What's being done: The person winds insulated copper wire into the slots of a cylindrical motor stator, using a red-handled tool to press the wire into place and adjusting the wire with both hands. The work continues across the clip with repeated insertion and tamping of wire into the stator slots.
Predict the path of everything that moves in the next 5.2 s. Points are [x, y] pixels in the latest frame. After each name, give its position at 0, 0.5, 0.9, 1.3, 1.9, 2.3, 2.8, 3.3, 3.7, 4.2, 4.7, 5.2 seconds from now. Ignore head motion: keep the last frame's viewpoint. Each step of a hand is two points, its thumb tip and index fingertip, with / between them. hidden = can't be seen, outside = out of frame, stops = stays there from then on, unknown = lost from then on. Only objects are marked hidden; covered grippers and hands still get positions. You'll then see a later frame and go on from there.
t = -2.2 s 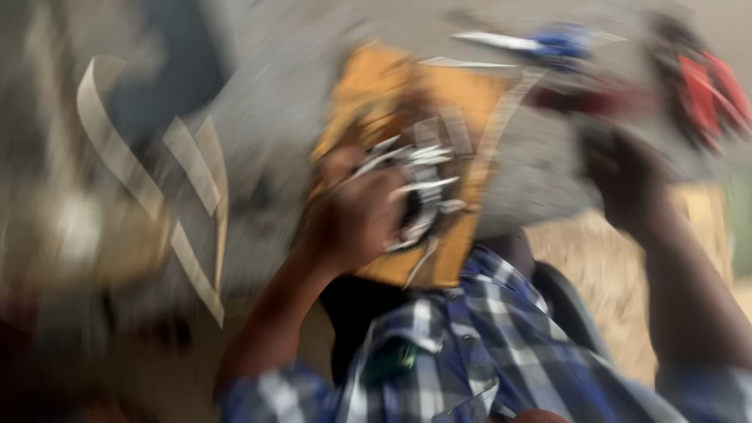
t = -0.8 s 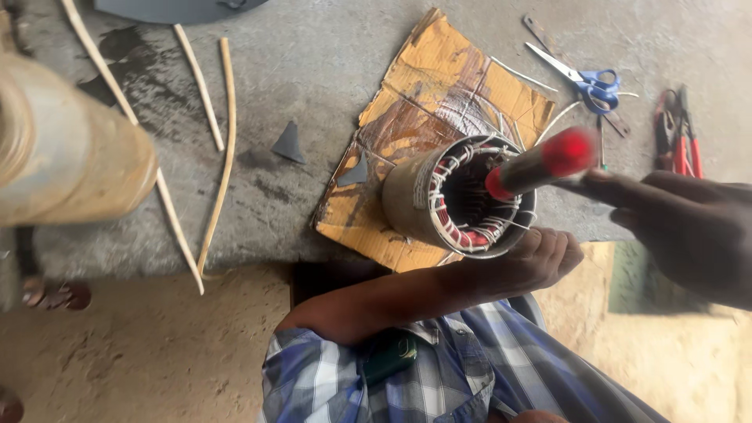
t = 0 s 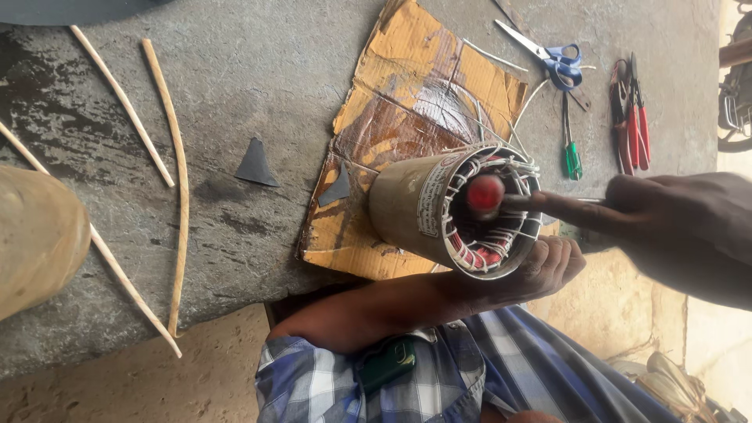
red-tipped mallet: [552, 206] [584, 223] [616, 180] [663, 197] outside stops
white lacing cord: [526, 235] [527, 240] [606, 260] outside [721, 269] [631, 248] [636, 253] [627, 241] [606, 191] [612, 210] [617, 227] [598, 235]
left hand: [563, 240]/[548, 240] [564, 247]/[558, 245] [651, 321]/[666, 310] outside [730, 231]/outside [574, 226]/[552, 220] [578, 225]/[579, 214] [568, 223]/[578, 182] [619, 162]/[643, 115] outside [626, 217]/[615, 207] [581, 219]/[575, 208]
right hand: [613, 238]/[540, 213] [647, 247]/[601, 220] [597, 191]/[604, 167] [596, 201]/[602, 191] [593, 222]/[606, 220] [602, 233]/[616, 235] [617, 239]/[616, 239] [611, 230]/[612, 232] [615, 244]/[617, 238] [612, 190]/[620, 182] [619, 212]/[618, 216] [619, 223]/[618, 233]

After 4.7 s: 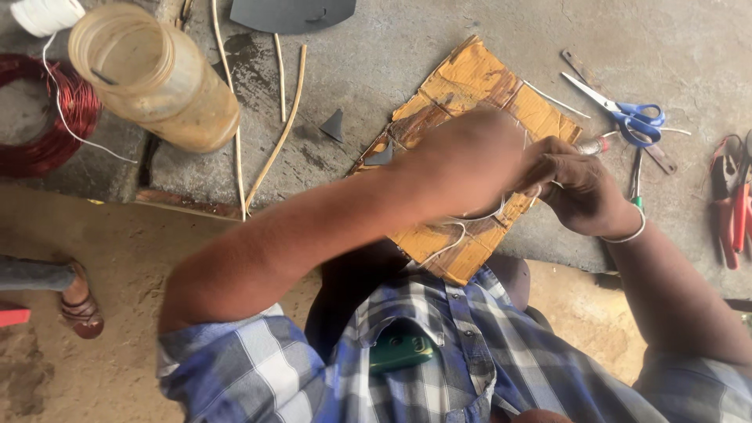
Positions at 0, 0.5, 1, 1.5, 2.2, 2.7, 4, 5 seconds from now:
white lacing cord: [517, 194] [502, 201] [499, 177] [478, 169] [496, 133] [520, 149] [297, 167] [504, 169]
left hand: [512, 175]/[507, 168] [486, 181]/[483, 172] [503, 150]/[501, 141] [445, 140]/[437, 144] [525, 51]/[532, 32] [501, 145]/[507, 132] [34, 195]/[23, 134] [496, 162]/[474, 170]
right hand: [531, 187]/[525, 189] [530, 199]/[512, 196] [527, 202]/[501, 191] [531, 201]/[506, 190] [511, 196]/[502, 180] [529, 185]/[519, 172] [548, 186]/[520, 174] [547, 178]/[535, 163]

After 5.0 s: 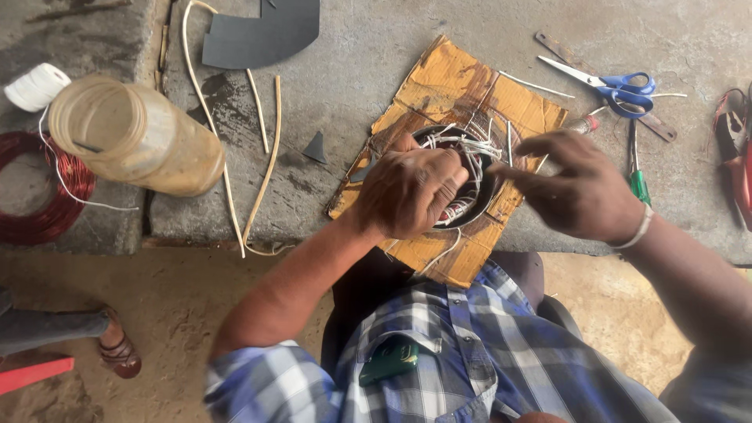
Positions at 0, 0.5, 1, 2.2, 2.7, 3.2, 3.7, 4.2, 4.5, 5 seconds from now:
red-tipped mallet: [584, 125] [585, 158] [563, 204] [570, 162] [494, 145] [462, 167] [509, 158] [522, 170] [583, 155] [572, 185]
white lacing cord: [472, 176] [461, 171] [463, 165] [446, 168] [511, 165] [508, 173] [505, 182] [504, 181] [503, 180] [528, 168]
left hand: [462, 172]/[444, 180] [443, 166]/[431, 179] [446, 162]/[435, 175] [444, 123]/[442, 142] [553, 181]/[549, 171] [553, 191]/[548, 180] [542, 194]/[534, 183] [536, 199]/[532, 185] [549, 227]/[553, 218] [573, 168]/[551, 175]
right hand: [524, 175]/[507, 163] [580, 167]/[591, 158] [551, 219]/[550, 207] [573, 174]/[555, 162] [531, 168]/[473, 154] [497, 181]/[426, 172] [530, 173]/[470, 162] [552, 176]/[521, 172] [576, 165]/[572, 149] [545, 209]/[523, 184]

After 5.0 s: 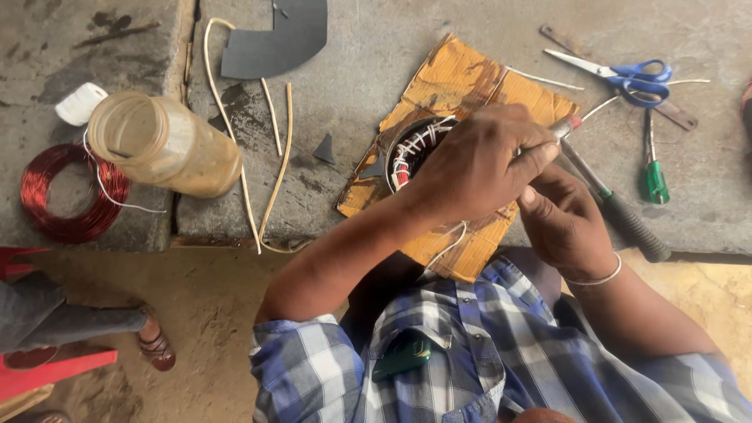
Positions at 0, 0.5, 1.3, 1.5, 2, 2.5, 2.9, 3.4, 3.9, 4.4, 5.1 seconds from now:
cylindrical motor stator: [421, 159] [421, 159] [424, 177] [415, 178] [415, 178] [420, 180] [427, 185] [426, 184] [424, 185] [424, 184] [451, 187]
white lacing cord: [517, 153] [591, 174] [528, 180] [501, 241] [425, 230] [470, 261] [474, 230] [466, 227] [478, 210] [479, 194] [568, 99]
left hand: [558, 149]/[539, 159] [454, 140]/[452, 136] [399, 192]/[401, 180] [406, 243]/[401, 223] [422, 242]/[410, 217] [430, 256]/[424, 234] [440, 267]/[441, 266] [438, 265]/[443, 263] [437, 266]/[443, 263] [441, 267]/[445, 265] [561, 93]/[574, 72]
right hand: [538, 195]/[516, 171] [727, 183]/[716, 188] [724, 138]/[732, 140] [644, 160]/[659, 160] [443, 243]/[445, 240] [508, 240]/[523, 242] [489, 211]/[498, 211] [480, 200]/[485, 202] [482, 173]/[490, 176] [475, 169]/[482, 164] [503, 159]/[499, 119]

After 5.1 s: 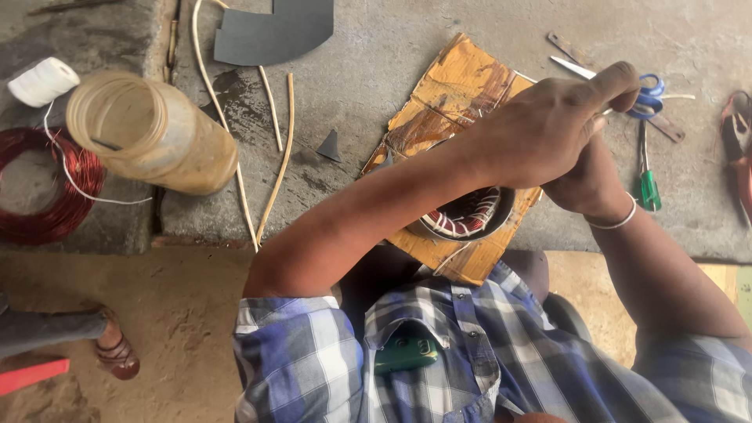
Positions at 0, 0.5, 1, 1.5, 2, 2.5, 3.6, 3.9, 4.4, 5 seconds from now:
red-tipped mallet: [535, 156] [535, 156] [535, 156] [535, 156] [535, 156] [535, 156] [535, 156] [535, 156] [627, 150] [614, 171]
cylindrical motor stator: [468, 204] [468, 204] [468, 204] [468, 204] [468, 204] [468, 204] [468, 185] [461, 191] stops
white lacing cord: [604, 114] [572, 131] [545, 146] [537, 146] [346, 212] [487, 166] [472, 196] [461, 200] stops
left hand: [604, 108]/[622, 89] [580, 126]/[619, 105] [465, 177]/[457, 184] [464, 180]/[459, 188] [188, 335]/[192, 316] [470, 203]/[462, 198] [486, 236]/[475, 238] [440, 218]/[433, 223] [442, 203]/[437, 213] [449, 206]/[444, 215]
right hand: [526, 168]/[525, 128] [521, 177]/[512, 145] [514, 172]/[504, 156] [514, 171]/[505, 160] [508, 163]/[508, 155] [509, 165]/[502, 155] [504, 108]/[450, 127] [535, 169]/[507, 148] [606, 165]/[615, 153] [544, 178]/[499, 156]

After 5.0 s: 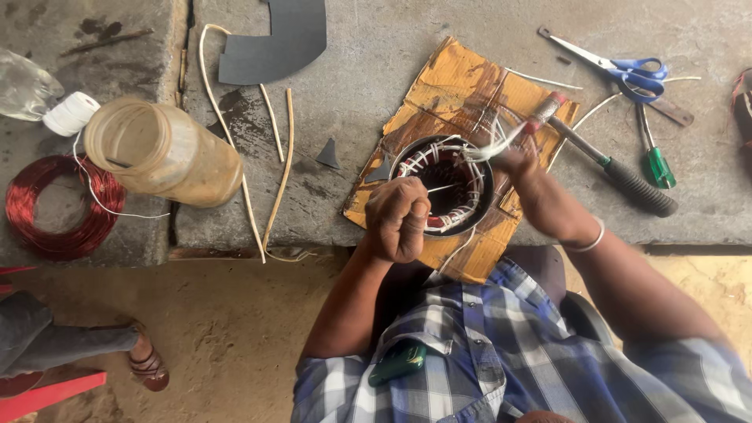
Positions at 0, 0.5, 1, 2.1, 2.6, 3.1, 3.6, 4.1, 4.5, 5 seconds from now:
red-tipped mallet: [593, 153] [593, 153] [596, 135] [558, 166] [569, 166] [665, 146] [476, 168] [505, 159] [614, 117] [584, 173]
white lacing cord: [439, 189] [437, 192] [439, 184] [431, 186] [427, 188] [502, 175] [517, 180] [504, 187] [492, 194] [426, 185]
left hand: [424, 197]/[422, 208] [422, 209]/[419, 215] [423, 197]/[422, 206] [380, 205]/[392, 204] [377, 207]/[391, 213] [602, 192]/[597, 185] [581, 174]/[584, 155] [589, 181]/[588, 166] [547, 250]/[556, 244] [363, 178]/[371, 183]
right hand: [521, 165]/[482, 149] [528, 118]/[514, 69] [596, 154]/[591, 128] [573, 177]/[546, 162] [571, 181]/[537, 169] [610, 177]/[564, 168] [518, 165]/[458, 161] [553, 163]/[502, 167] [613, 141]/[607, 113] [637, 147]/[662, 138]

